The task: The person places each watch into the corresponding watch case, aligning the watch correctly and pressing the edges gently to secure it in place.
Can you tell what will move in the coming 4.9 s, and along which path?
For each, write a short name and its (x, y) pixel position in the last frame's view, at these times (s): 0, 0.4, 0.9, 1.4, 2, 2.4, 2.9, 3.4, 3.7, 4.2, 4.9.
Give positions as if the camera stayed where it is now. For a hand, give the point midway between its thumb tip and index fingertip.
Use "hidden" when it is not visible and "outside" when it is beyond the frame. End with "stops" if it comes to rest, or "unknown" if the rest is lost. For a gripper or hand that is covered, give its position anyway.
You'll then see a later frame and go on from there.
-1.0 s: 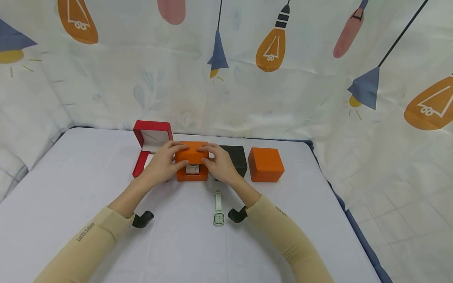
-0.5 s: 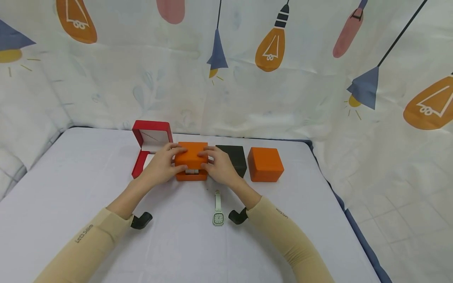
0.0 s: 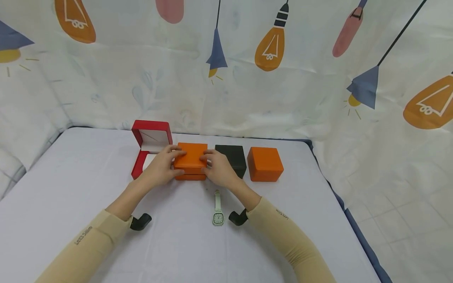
left hand: (176, 162) (175, 163) (172, 164) (159, 162) (145, 164) stops
right hand: (192, 164) (193, 166) (195, 170) (201, 181) (209, 190) (213, 195) (214, 200) (213, 202) (214, 203) (213, 203) (212, 208)

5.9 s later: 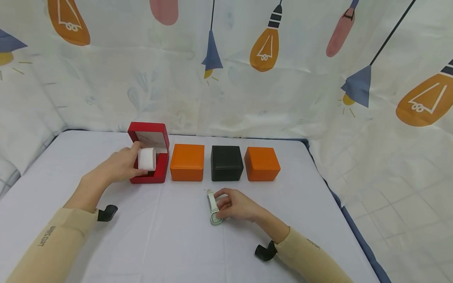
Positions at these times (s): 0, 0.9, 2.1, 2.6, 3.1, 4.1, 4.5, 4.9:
pale green wristwatch: (214, 214) (217, 206) (219, 198) (219, 196) (219, 192) (216, 189) stops
white watch cushion: (147, 159) (146, 157) (160, 159) (169, 166) (180, 170) (201, 185) (203, 187) (204, 189)
left hand: (135, 162) (136, 158) (148, 159) (157, 165) (168, 170) (191, 185) (194, 187) (196, 189)
right hand: (207, 209) (211, 204) (213, 195) (213, 193) (213, 188) (211, 184) stops

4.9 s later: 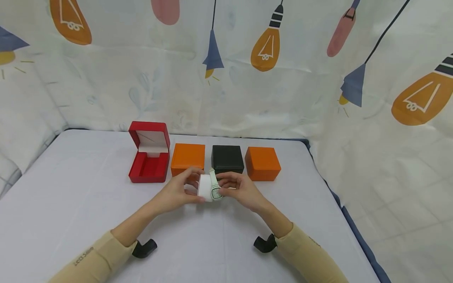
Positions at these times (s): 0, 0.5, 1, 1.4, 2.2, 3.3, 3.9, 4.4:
pale green wristwatch: (216, 191) (214, 188) (214, 185) (213, 184) (213, 182) (216, 182) (216, 184) (217, 187)
white watch cushion: (205, 188) (206, 185) (205, 183) (205, 182) (204, 180) (207, 178) (208, 179) (210, 182)
left hand: (197, 188) (196, 186) (195, 183) (195, 182) (193, 179) (195, 176) (197, 178) (199, 181)

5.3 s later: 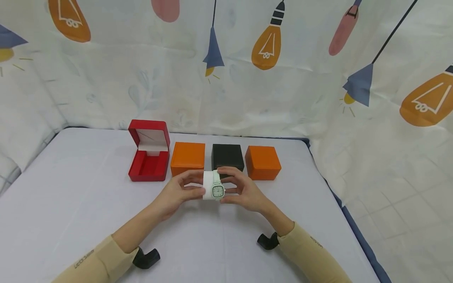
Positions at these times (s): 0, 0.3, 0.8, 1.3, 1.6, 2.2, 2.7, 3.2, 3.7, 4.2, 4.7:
pale green wristwatch: (218, 190) (217, 193) (218, 194) (215, 195) (220, 193) (215, 190) (215, 189) (214, 188) (213, 188) (212, 186) (208, 186)

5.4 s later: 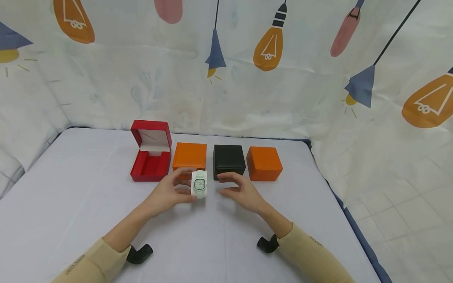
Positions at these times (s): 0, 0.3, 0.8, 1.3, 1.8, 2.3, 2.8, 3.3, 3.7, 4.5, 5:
pale green wristwatch: (200, 185) (190, 182) (175, 179) (160, 174) (147, 162) stops
white watch cushion: (200, 184) (191, 182) (176, 179) (162, 173) (148, 163) stops
left hand: (188, 185) (179, 183) (164, 179) (148, 174) (134, 161) (136, 160) (137, 160) (139, 161) (139, 161) (121, 137) (124, 123)
right hand: (212, 186) (213, 189) (216, 190) (216, 193) (213, 195) (213, 197) (212, 199) (211, 201) (209, 201) (186, 160) (172, 134)

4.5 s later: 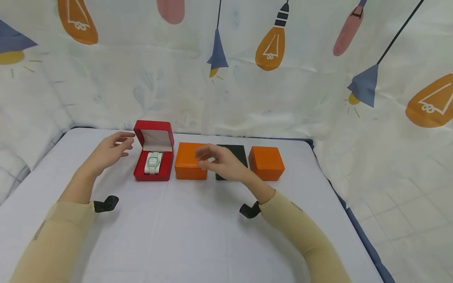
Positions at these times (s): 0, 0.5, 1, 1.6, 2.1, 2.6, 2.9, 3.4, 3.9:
left hand: (124, 137) (127, 123) (130, 120) (131, 120) (131, 123) (131, 128) (130, 130) (129, 133) (129, 136)
right hand: (188, 160) (174, 134) (166, 121) (154, 123) (153, 127) (153, 131) (152, 132) (151, 136) (151, 138)

